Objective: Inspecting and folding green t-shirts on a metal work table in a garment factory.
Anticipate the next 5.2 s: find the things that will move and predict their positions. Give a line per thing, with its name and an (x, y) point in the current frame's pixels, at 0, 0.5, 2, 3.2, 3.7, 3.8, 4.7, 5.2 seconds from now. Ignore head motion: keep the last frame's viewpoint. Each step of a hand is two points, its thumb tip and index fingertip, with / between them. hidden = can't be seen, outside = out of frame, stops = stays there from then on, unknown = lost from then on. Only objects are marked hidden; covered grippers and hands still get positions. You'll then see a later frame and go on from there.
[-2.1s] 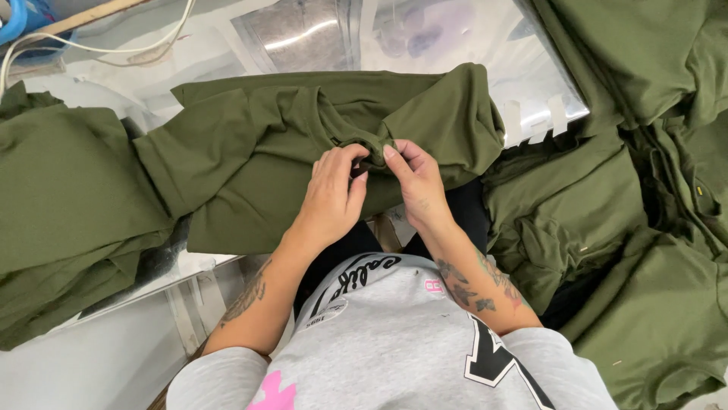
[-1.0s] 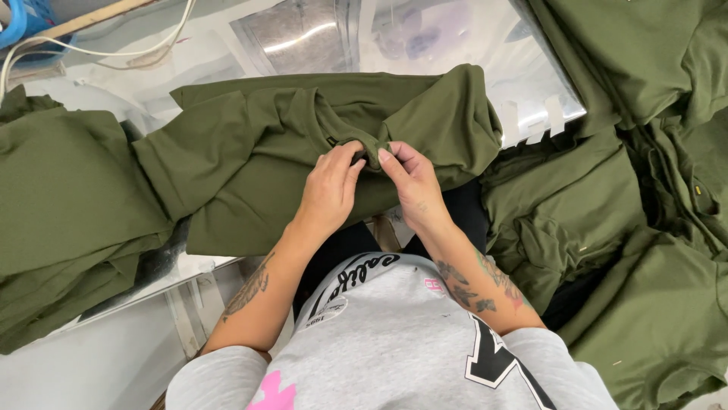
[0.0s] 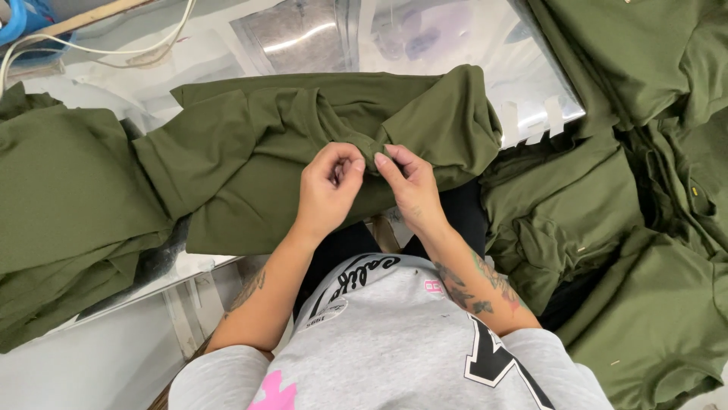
pink-handled thread snips: (339, 172) (343, 176) (345, 182) (347, 181) (353, 176) (351, 178) (353, 176) (369, 158)
right hand: (376, 157)/(372, 156) (380, 156)/(377, 161) (375, 157)/(378, 162) (384, 147)/(380, 153) (377, 153)/(379, 157) (379, 152)/(379, 154) (380, 151)/(380, 155) (390, 143)/(386, 150)

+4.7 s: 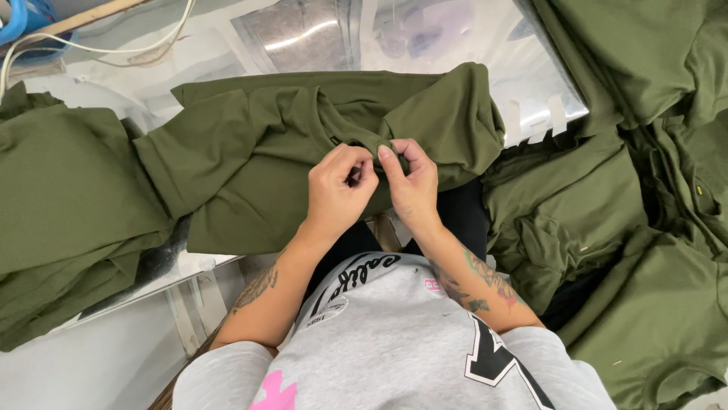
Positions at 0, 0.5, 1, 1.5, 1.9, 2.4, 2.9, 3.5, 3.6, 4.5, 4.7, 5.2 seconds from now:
olive green t-shirt: (325, 154) (325, 153) (326, 154) (325, 154) (326, 154) (340, 152) (325, 150) (335, 153) (325, 156) (316, 158) (324, 149) (303, 164)
pink-handled thread snips: (354, 175) (370, 157) (372, 157) (371, 158) (334, 156) hidden hidden (323, 186) (331, 182) (364, 166) (374, 180) (364, 176)
left hand: (365, 161)/(371, 164) (369, 166)/(371, 150) (370, 163)/(369, 153) (369, 162)/(371, 151) (354, 151)/(351, 119) (327, 135)/(320, 103) (210, 129)/(199, 114) (334, 179)/(337, 166) (341, 180)/(343, 166) (395, 152)/(378, 165) (394, 151)/(381, 160) (361, 136)/(361, 155)
right hand: (382, 150)/(382, 154) (392, 142)/(388, 149) (389, 145)/(386, 152) (385, 146)/(382, 152) (389, 145)/(381, 147) (433, 144)/(415, 120) (419, 143)/(432, 104) (495, 118)/(518, 101) (495, 124)/(497, 120) (431, 152)/(435, 145) (430, 166)/(432, 161) (470, 118)/(455, 120)

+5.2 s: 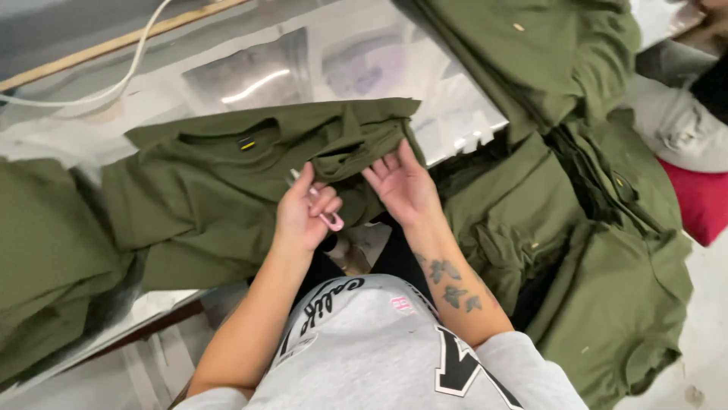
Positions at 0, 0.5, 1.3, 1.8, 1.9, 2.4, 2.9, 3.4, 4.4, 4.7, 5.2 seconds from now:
olive green t-shirt: (256, 194) (261, 198) (263, 197) (265, 197) (265, 196) (264, 198) (287, 159) (288, 164) (287, 157) stops
pink-handled thread snips: (316, 200) (310, 189) (346, 200) (346, 200) (346, 199) (347, 199) hidden hidden (269, 229) (247, 220) (236, 231)
left hand: (309, 163)/(312, 181) (322, 182)/(298, 148) (353, 208)/(349, 187) (363, 207)/(356, 188) (361, 207)/(356, 188) (351, 205)/(348, 188) (194, 191)/(169, 176) (228, 202)/(223, 196) (298, 225)/(284, 216) (267, 213)/(266, 209) (238, 207)/(233, 214)
right hand: (401, 137)/(389, 140) (391, 146)/(381, 136) (376, 160)/(359, 151) (374, 162)/(363, 153) (374, 162)/(363, 154) (373, 164)/(361, 153) (387, 84)/(428, 46) (299, 177)/(296, 157) (310, 175)/(303, 177) (279, 212)/(282, 187) (321, 174)/(303, 173)

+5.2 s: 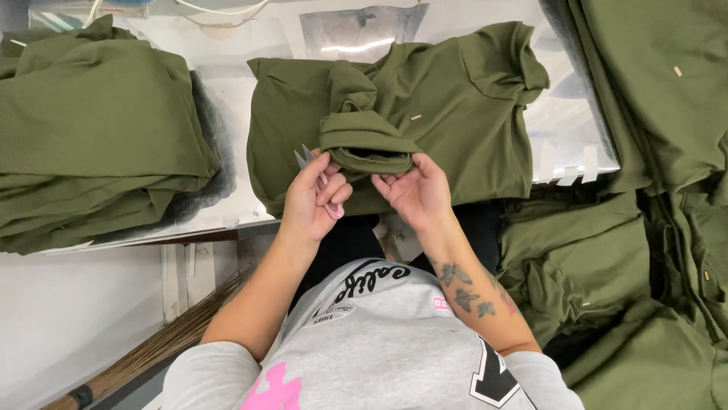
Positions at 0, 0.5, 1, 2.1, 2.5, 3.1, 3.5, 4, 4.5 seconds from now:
olive green t-shirt: (392, 125) (393, 126) (390, 125) (380, 137) (377, 141) (378, 151) stops
pink-handled thread snips: (318, 180) (325, 179) (348, 179) (117, 92) (200, 102) (279, 112) (389, 160) (381, 161) (386, 170)
left hand: (329, 158)/(322, 163) (338, 156)/(332, 161) (356, 179)/(350, 143) (128, 75)/(121, 70) (312, 82)/(310, 63) (306, 107)/(302, 102) (413, 155)/(414, 132) (405, 159)/(404, 149) (409, 169)/(408, 153)
right hand: (412, 155)/(395, 147) (377, 169)/(422, 116) (382, 164)/(403, 135) (416, 89)/(414, 81) (417, 64)/(415, 57) (475, 119)/(467, 122) (447, 148)/(435, 148) (446, 161)/(437, 143) (430, 175)/(449, 132)

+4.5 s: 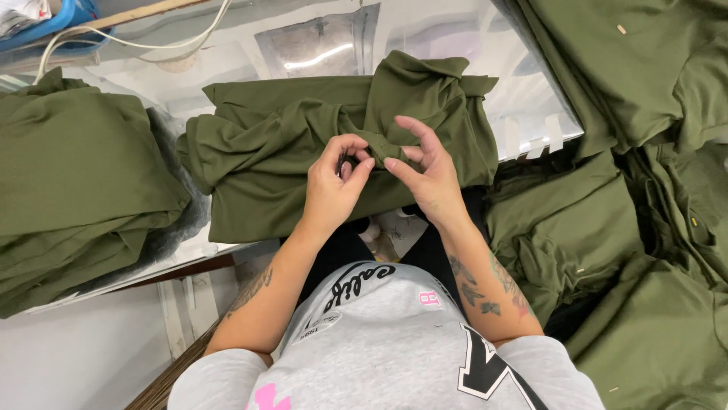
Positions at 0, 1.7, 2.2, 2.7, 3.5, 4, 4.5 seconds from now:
olive green t-shirt: (341, 154) (342, 126) (490, 199) (314, 6) (350, 122) (351, 124) (358, 120)
right hand: (387, 164)/(398, 119) (518, 134)/(517, 140) outside (625, 5)/outside (373, 22)/outside (404, 27)/(404, 32) (418, 19)/(407, 24)

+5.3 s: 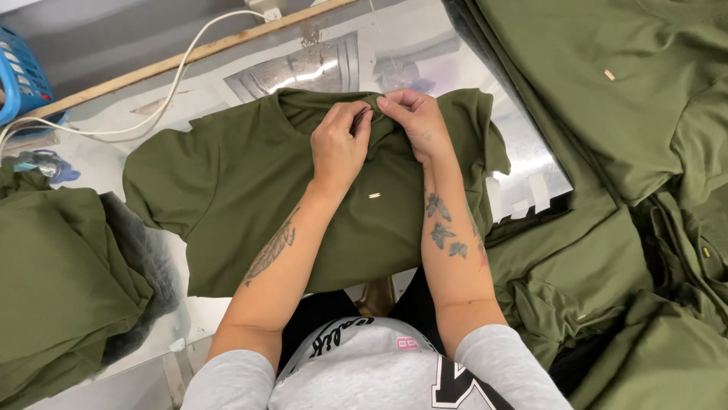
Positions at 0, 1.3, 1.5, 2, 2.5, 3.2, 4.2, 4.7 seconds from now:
left hand: (368, 112)/(368, 108) (365, 116)/(363, 118) (363, 119)/(363, 119) (367, 114)/(364, 115) (362, 127)/(359, 109) (366, 122)/(366, 112) (366, 121)/(368, 108) (360, 119)/(358, 106)

